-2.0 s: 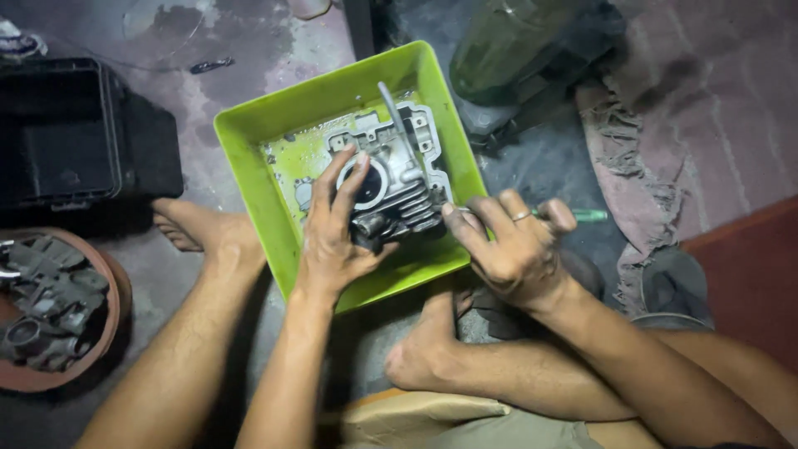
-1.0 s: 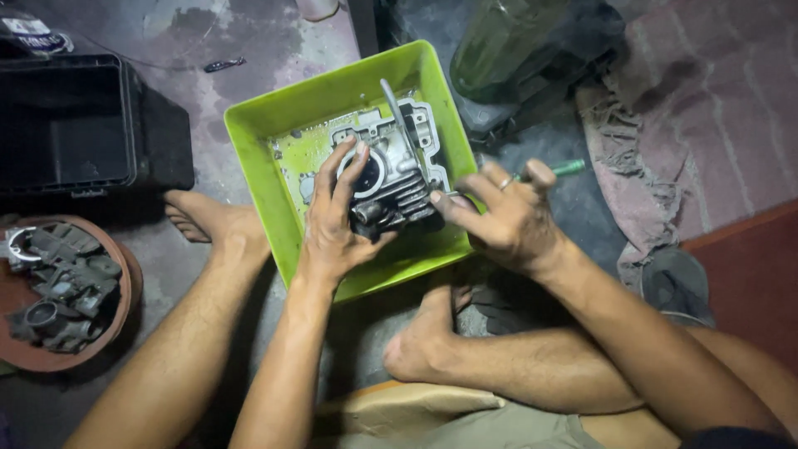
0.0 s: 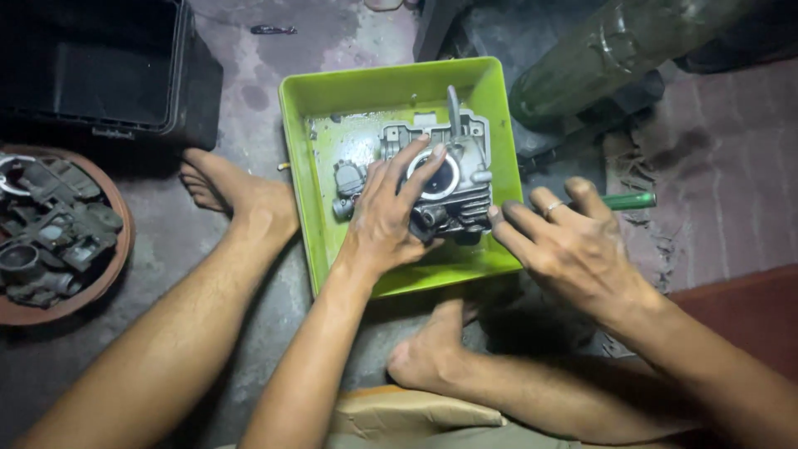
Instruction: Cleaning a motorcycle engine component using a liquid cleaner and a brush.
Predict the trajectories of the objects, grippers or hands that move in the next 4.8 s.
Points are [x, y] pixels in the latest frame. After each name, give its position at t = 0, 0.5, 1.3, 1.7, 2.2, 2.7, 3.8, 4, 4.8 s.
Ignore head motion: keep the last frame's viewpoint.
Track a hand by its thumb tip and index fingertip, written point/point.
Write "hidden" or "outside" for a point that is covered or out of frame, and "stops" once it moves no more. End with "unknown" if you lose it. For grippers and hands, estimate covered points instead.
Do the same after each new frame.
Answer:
green-handled screwdriver: [576, 207] [529, 245] [511, 216] [513, 261] [486, 244] [500, 227] [479, 268] [455, 280] [463, 253]
right hand: [517, 227]/[501, 225] [477, 232]/[480, 243] [498, 230]/[499, 213] [503, 283]/[502, 278] [481, 259]/[483, 257] [509, 230]/[504, 233] [443, 299]/[450, 256] [424, 291]/[425, 263] [444, 275]/[444, 252]

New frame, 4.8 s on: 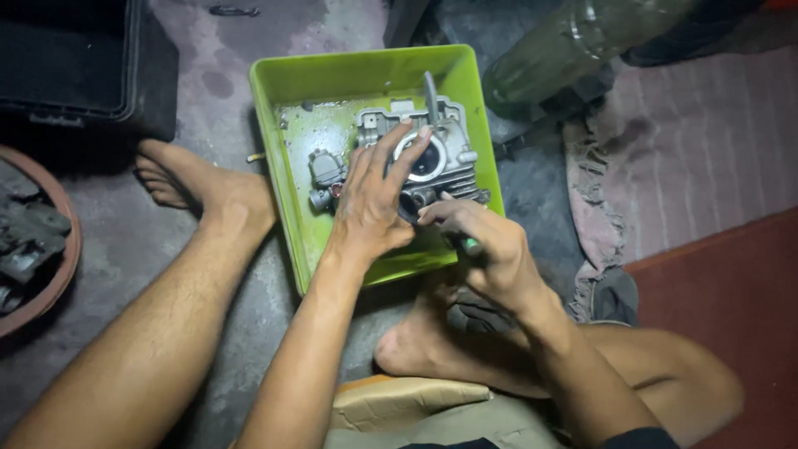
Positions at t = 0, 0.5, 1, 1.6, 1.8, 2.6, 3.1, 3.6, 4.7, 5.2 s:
green-handled screwdriver: [459, 234] [462, 230] [467, 224] [455, 215] [467, 214] [490, 228] [525, 236] [532, 244] [520, 218] [521, 228]
left hand: [413, 218]/[429, 133] [417, 217]/[429, 130] [425, 216]/[428, 135] [419, 219]/[428, 135] [422, 224]/[425, 138] [420, 217]/[428, 135] [419, 215]/[429, 135] [425, 216]/[433, 134] [437, 226]/[435, 136] [438, 225]/[436, 136]
right hand: [443, 256]/[438, 235] [451, 243]/[444, 221] [442, 221]/[431, 219] [445, 218]/[440, 210] [453, 217]/[446, 210] [472, 222]/[481, 230] [517, 222]/[529, 232] [509, 231]/[530, 237] [507, 203]/[514, 204] [502, 212]/[503, 224]

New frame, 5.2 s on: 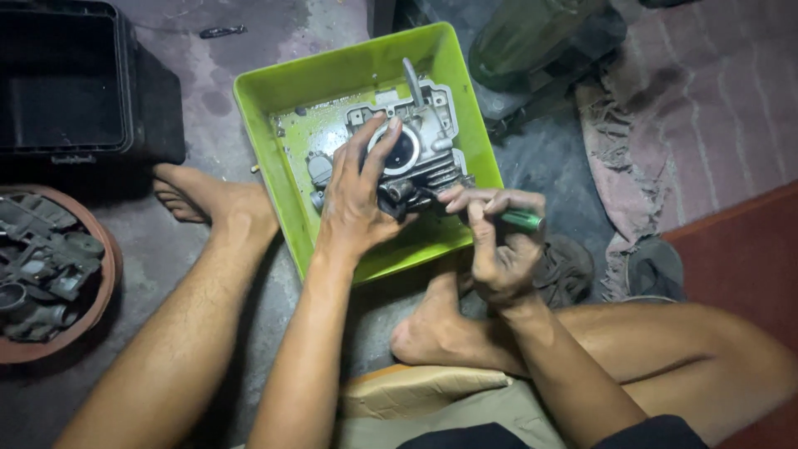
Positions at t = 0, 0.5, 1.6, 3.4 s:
finned metal cylinder head: [407, 162] [412, 167] [405, 169] [375, 175]
green-handled screwdriver: [489, 211] [494, 220] [478, 219] [571, 198]
left hand: [424, 215]/[399, 126] [431, 212]/[400, 127] [430, 212]/[394, 130] [375, 169]/[330, 134]
right hand: [466, 197]/[470, 209] [476, 210]/[486, 226] [448, 213]/[458, 216] [582, 183]/[586, 183]

